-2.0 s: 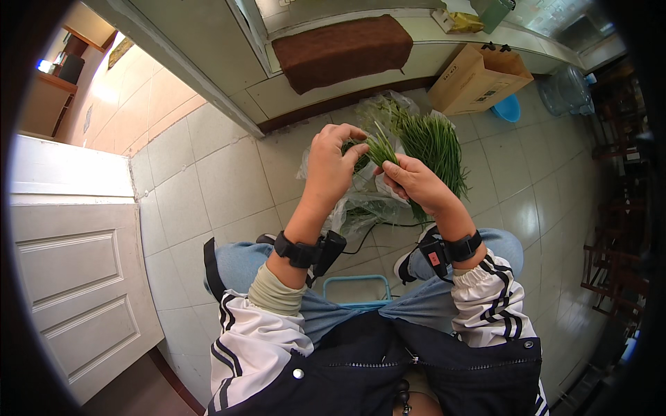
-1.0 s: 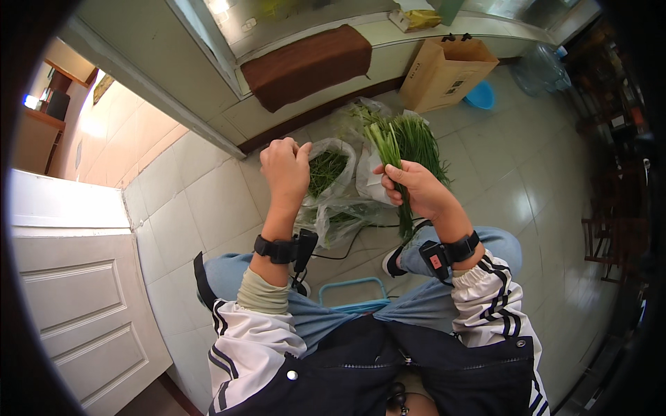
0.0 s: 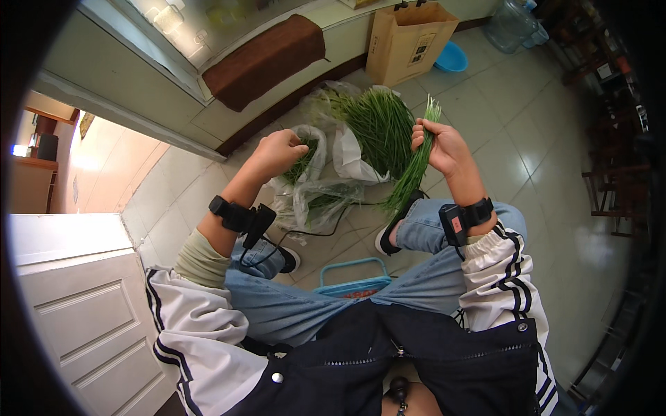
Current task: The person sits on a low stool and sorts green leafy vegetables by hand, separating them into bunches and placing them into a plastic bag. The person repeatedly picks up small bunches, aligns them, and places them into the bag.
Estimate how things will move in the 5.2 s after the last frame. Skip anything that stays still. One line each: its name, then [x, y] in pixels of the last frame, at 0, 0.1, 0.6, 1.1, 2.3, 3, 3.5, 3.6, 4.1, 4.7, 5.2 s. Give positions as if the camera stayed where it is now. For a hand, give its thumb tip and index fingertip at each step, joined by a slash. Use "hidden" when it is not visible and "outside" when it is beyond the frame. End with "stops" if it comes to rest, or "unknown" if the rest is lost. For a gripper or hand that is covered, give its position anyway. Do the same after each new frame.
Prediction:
thick bunch of green chives: [419, 158] [406, 158] [339, 101] hidden hidden hidden hidden hidden hidden hidden hidden
clear plastic bag with greens: [323, 203] [323, 203] [323, 203] [276, 136] [271, 153] [258, 157] [261, 158] [263, 156] [265, 148] [247, 165] [238, 153]
left hand: [304, 150]/[297, 148] [294, 158]/[289, 155] [277, 146]/[277, 150] [271, 150]/[276, 149] [252, 162]/[253, 162] [244, 167]/[244, 164] [244, 168]/[246, 168] [246, 166]/[248, 166] [249, 159]/[250, 159] [235, 179]/[236, 173] [236, 154]/[234, 152]
right hand: [425, 119]/[419, 120] [412, 118]/[406, 120] [333, 91]/[334, 93] [325, 95]/[328, 92] [293, 155]/[292, 150] [268, 162]/[262, 161] [298, 182]/[298, 181] [299, 184]/[300, 182] [302, 184]/[302, 183] [243, 141]/[244, 139] [247, 134]/[249, 130]

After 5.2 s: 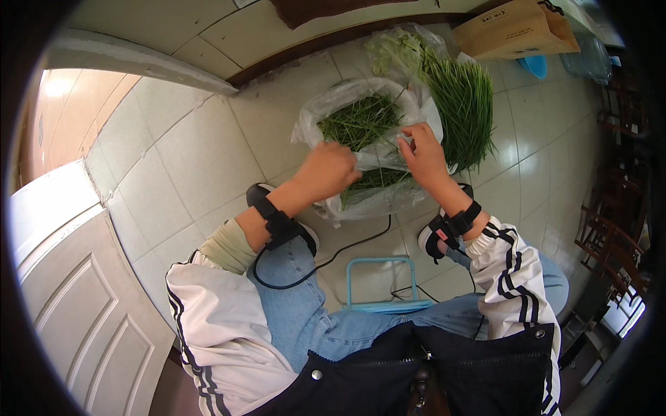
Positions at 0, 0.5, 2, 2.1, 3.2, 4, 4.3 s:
clear plastic bag with greens: [373, 187] [354, 188] [354, 188] [366, 195] [366, 156] [382, 157] [386, 170]
left hand: [351, 175]/[343, 167] [310, 113]/[296, 104] [366, 180]/[370, 168] [367, 192]/[371, 182] [344, 146]/[345, 140] [353, 148]/[354, 142] [359, 198]/[363, 190]
right hand: [398, 143]/[403, 132] [350, 139]/[353, 133] [390, 144]/[379, 138] [395, 152]/[384, 146] [375, 197]/[377, 196] [427, 161]/[428, 162] [458, 165]/[457, 158]

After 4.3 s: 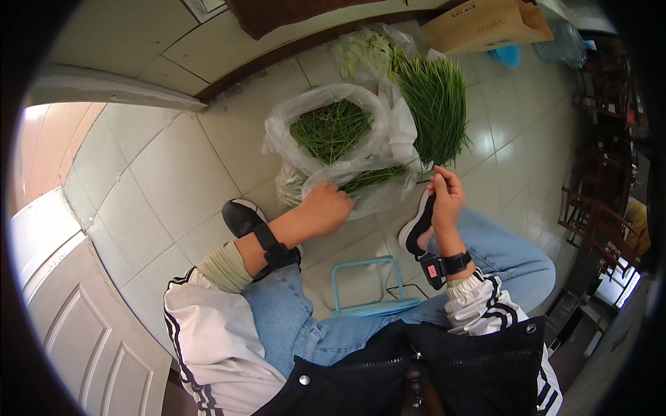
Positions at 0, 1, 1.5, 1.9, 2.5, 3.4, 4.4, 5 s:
clear plastic bag with greens: [362, 185] [387, 147] [400, 120] [414, 138] [455, 217] [418, 208] [387, 205] [364, 209]
left hand: [336, 216]/[340, 208] [314, 34]/[313, 28] [338, 19]/[337, 16] [354, 22]/[349, 22] [419, 172]/[430, 159] [398, 205]/[399, 201] [364, 228]/[367, 224] [365, 252]/[369, 242]
right hand: [438, 175]/[436, 168] [396, 151]/[390, 149] [402, 121]/[402, 118] [421, 140]/[420, 136] [483, 228]/[483, 234] [404, 239]/[402, 235] [445, 201]/[445, 201] [378, 144]/[376, 135]

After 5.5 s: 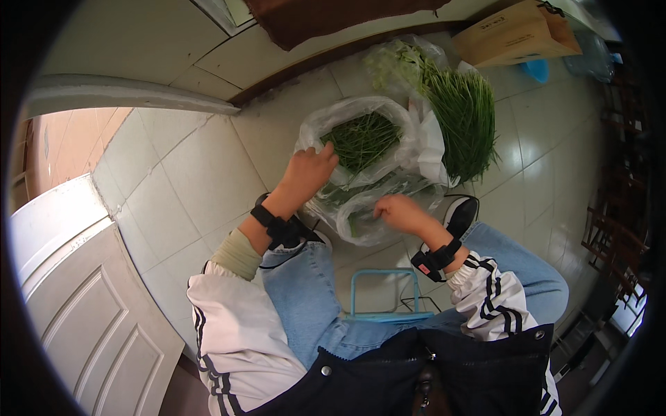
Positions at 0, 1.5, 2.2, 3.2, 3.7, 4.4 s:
thin bunch of green chives: hidden [347, 186] [374, 182] [389, 182] [396, 182] [429, 167]
left hand: [322, 168]/[326, 163] [349, 153]/[349, 157] [346, 129]/[347, 136] [375, 154]/[369, 156] [360, 124]/[357, 131] [375, 141]/[371, 145]
right hand: [383, 211]/[377, 212] [351, 163]/[347, 174] [372, 166]/[368, 173] [379, 161]/[376, 165] [388, 153]/[385, 161] [458, 126]/[454, 128]

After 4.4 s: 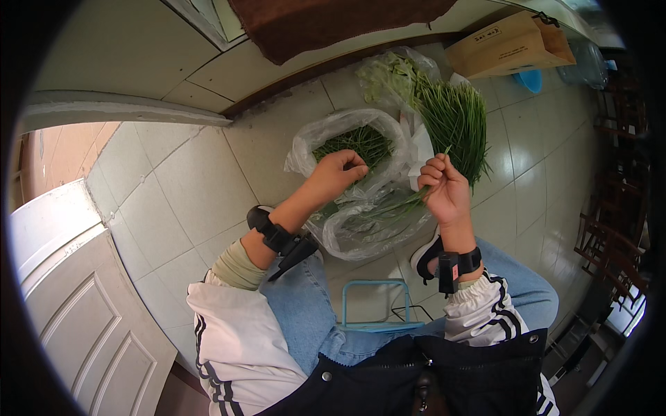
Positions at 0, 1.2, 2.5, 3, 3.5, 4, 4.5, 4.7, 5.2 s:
thin bunch of green chives: [418, 196] [415, 193] [448, 184] [446, 184] [423, 189] [441, 186] [455, 184] [446, 187] [438, 187]
left hand: [366, 170]/[362, 173] [396, 205]/[396, 200] [367, 161]/[361, 155] [399, 199]/[392, 195] [417, 199]/[416, 194] [400, 184]/[399, 180] [373, 158]/[372, 146] [400, 169]/[401, 154] [395, 179]/[398, 175]
right hand: [449, 155]/[444, 157] [440, 157]/[436, 157] [481, 151]/[482, 153] [482, 151]/[483, 153] [452, 153]/[452, 156] [473, 154]/[475, 157] [492, 154]/[494, 159] [481, 154]/[483, 159] [476, 157]/[480, 161]

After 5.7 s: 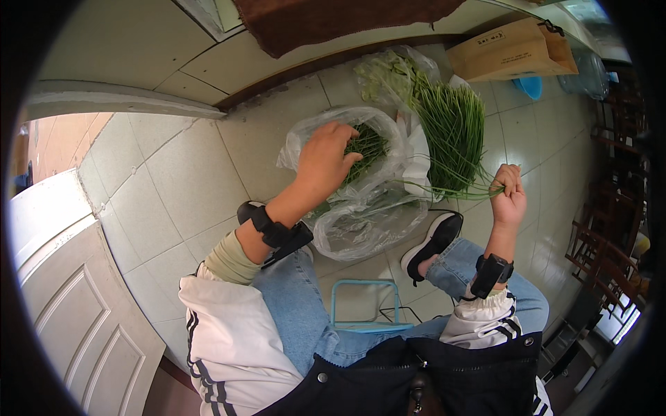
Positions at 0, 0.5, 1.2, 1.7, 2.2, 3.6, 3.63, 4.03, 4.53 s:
clear plastic bag with greens: [366, 222] [366, 222] [366, 222] [366, 222] [366, 223] [334, 212] [334, 212] [358, 214] [359, 218]
thin bunch of green chives: [479, 191] [479, 194] [506, 197] hidden hidden hidden hidden hidden hidden
left hand: [357, 151]/[356, 137] [373, 172]/[380, 154] [364, 172]/[368, 157] [390, 178]/[391, 165] [371, 238]/[374, 228] [325, 227]/[346, 212] [323, 225]/[345, 210] [307, 204]/[333, 185] [294, 219]/[323, 202]
right hand: [517, 169]/[521, 173] [518, 168]/[522, 172] [544, 160]/[540, 162] [522, 131]/[518, 129] [410, 229]/[402, 227] [283, 215]/[279, 207] [282, 216]/[277, 208] [308, 218]/[304, 209] [347, 233]/[339, 222]

